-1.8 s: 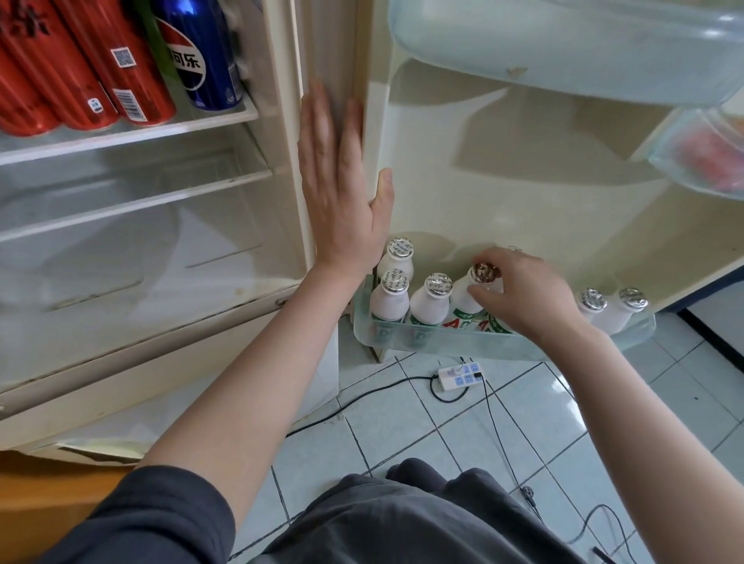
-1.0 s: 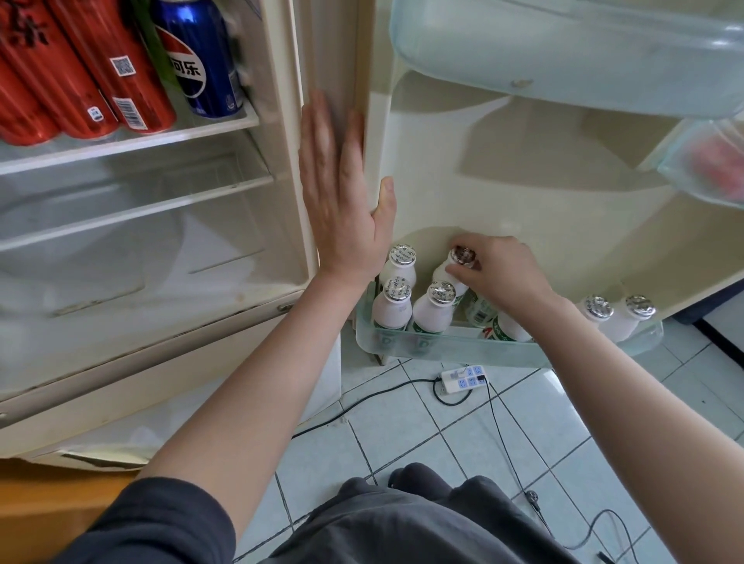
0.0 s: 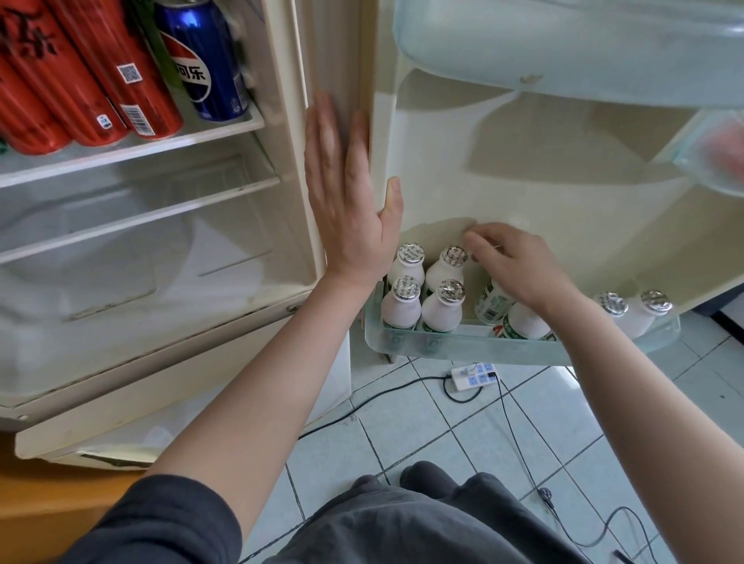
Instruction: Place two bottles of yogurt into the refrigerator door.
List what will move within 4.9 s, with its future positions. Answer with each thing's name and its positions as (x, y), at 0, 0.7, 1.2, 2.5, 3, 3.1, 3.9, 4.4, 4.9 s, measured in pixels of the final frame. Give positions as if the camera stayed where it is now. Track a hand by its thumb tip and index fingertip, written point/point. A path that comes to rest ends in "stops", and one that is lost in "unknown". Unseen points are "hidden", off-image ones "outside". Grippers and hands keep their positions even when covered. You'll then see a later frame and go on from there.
white yogurt bottle with foil cap: (525, 322) (524, 318) (500, 316) (478, 328) (481, 317) stops
white yogurt bottle with foil cap: (496, 300) (496, 300) (496, 300) (496, 300) (510, 297) (506, 293) (485, 278) (480, 276) (486, 272)
left hand: (389, 167)/(351, 109) (393, 168)/(353, 106) (392, 168)/(351, 107) (380, 174)/(342, 109) (383, 171)/(340, 111) (383, 171)/(340, 110) (386, 169)/(343, 110) (386, 167)/(343, 110) (385, 169)/(334, 120)
right hand: (467, 235)/(459, 234) (531, 289)/(537, 268) (497, 302)/(508, 285) (476, 304)/(488, 300) (510, 284)/(526, 263) (502, 281)/(522, 266) (481, 262)/(500, 278) (477, 260)/(495, 273) (559, 260)/(558, 254)

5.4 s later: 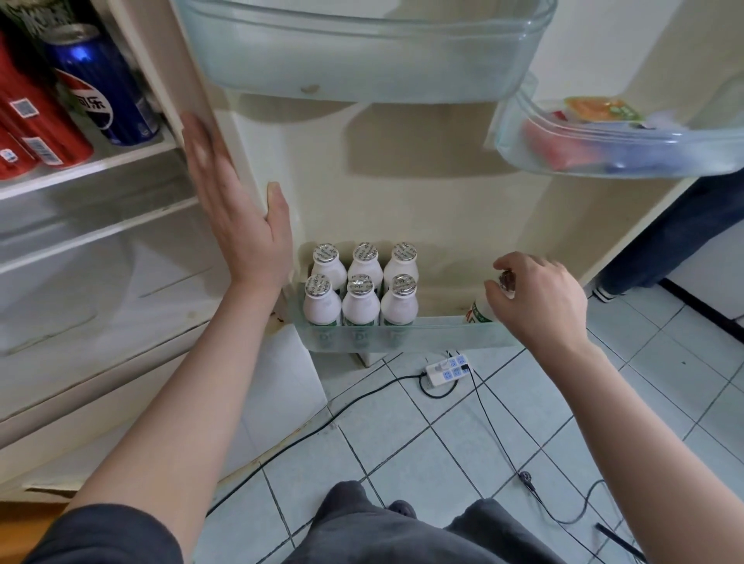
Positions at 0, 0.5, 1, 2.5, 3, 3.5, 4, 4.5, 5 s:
white yogurt bottle with foil cap: (489, 301) (488, 295) (445, 296) stops
white yogurt bottle with foil cap: (537, 294) (537, 294) (537, 294) (531, 291) (483, 281) (441, 261) stops
right hand: (496, 279)/(498, 262) (482, 273)/(493, 261) (440, 289)/(433, 269) (532, 271)/(548, 254) (477, 253)/(486, 240) (430, 255)/(445, 244) (435, 242)/(433, 252) (443, 243)/(427, 259) (472, 242)/(459, 254)

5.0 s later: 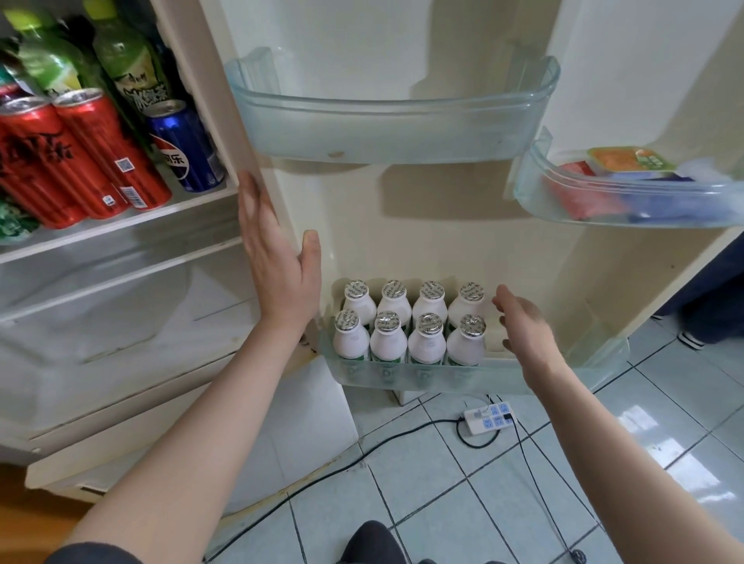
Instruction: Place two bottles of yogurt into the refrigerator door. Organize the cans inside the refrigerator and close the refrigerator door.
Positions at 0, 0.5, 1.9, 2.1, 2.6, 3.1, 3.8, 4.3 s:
blue Pepsi can: (186, 147) (186, 147) (170, 145) (179, 146) (168, 151) (148, 167) (172, 189) (75, 190)
red Coca-Cola can: (114, 150) (114, 150) (114, 150) (114, 150) (114, 150) (120, 154) (175, 148) (176, 143)
left hand: (310, 225)/(262, 177) (201, 297)/(206, 288) (7, 282)/(2, 262) (5, 281)/outside outside (88, 102)/(76, 71) (159, 99)/(145, 63) outside
right hand: (502, 286)/(490, 297) (365, 287)/(352, 287) (146, 138)/(152, 102) (160, 154)/(165, 114) (142, 157)/(155, 134) (118, 178)/(150, 161) (147, 209)/(164, 178) (44, 205)/(82, 170)

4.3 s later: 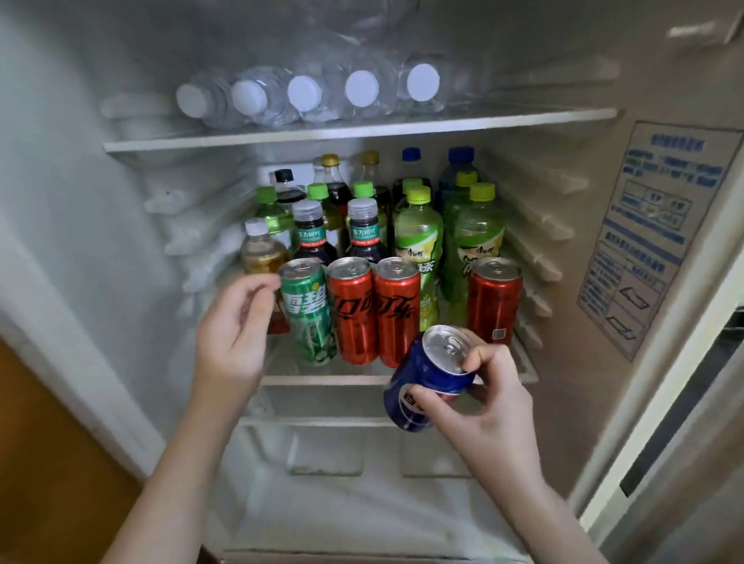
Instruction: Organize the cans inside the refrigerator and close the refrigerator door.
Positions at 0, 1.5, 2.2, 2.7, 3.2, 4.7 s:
blue Pepsi can: (429, 378) (246, 329) stops
red Coca-Cola can: (398, 310) (398, 310) (398, 308) (414, 309) stops
left hand: (268, 289)/(284, 281) (184, 443)/(191, 431) (324, 352)/(291, 319) (326, 347)/(290, 312) (348, 374)/(323, 342) (426, 352)/(391, 318)
right hand: (411, 400)/(458, 372) (254, 325)/(264, 305) (374, 345)/(414, 310) (399, 343)/(427, 303) (458, 360)/(493, 337) (461, 348)/(492, 317)

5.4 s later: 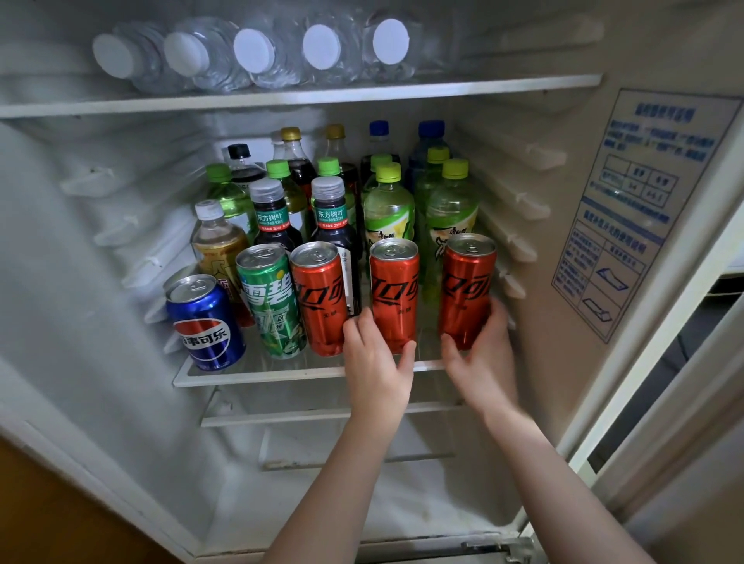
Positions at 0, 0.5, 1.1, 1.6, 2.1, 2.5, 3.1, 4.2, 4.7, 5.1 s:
left hand: (411, 343)/(368, 308) (403, 336)/(363, 302) (409, 338)/(369, 311) (399, 342)/(356, 309) (352, 335)/(307, 314) (344, 335)/(300, 312) (346, 336)/(302, 313) (289, 331)/(249, 292) (300, 330)/(259, 311) (288, 333)/(242, 306)
right hand: (444, 335)/(481, 289) (438, 335)/(474, 297) (434, 333)/(475, 296) (437, 336)/(467, 299) (437, 344)/(466, 300) (433, 344)/(466, 301) (433, 344)/(466, 304) (408, 364)/(425, 352) (400, 375)/(400, 366) (401, 380)/(398, 367)

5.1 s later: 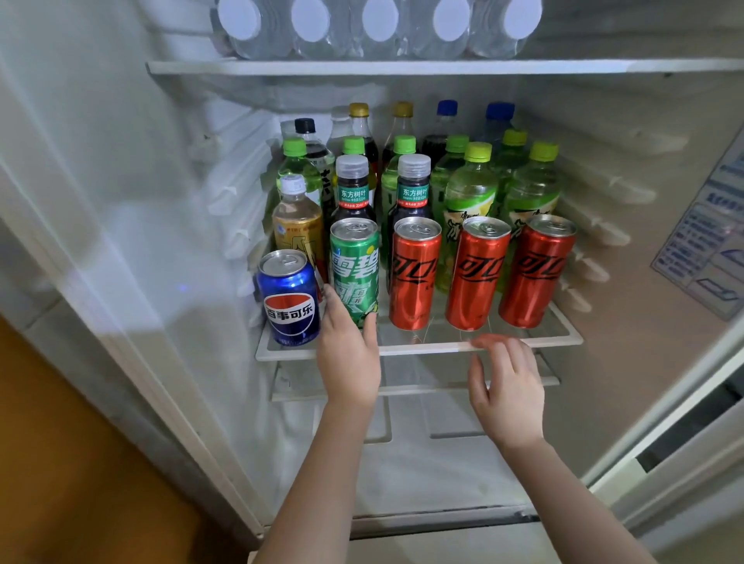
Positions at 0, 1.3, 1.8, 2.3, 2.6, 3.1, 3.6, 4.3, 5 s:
left hand: (369, 309)/(322, 282) (306, 337)/(273, 316) (312, 322)/(270, 295) (317, 324)/(267, 295) (314, 328)/(266, 299) (337, 385)/(343, 371) (532, 558)/(546, 550) outside unknown
right hand: (483, 357)/(477, 345) (477, 357)/(477, 345) (478, 362)/(478, 346) (478, 361)/(478, 347) (477, 366)/(476, 348) (548, 422)/(544, 399) outside unknown

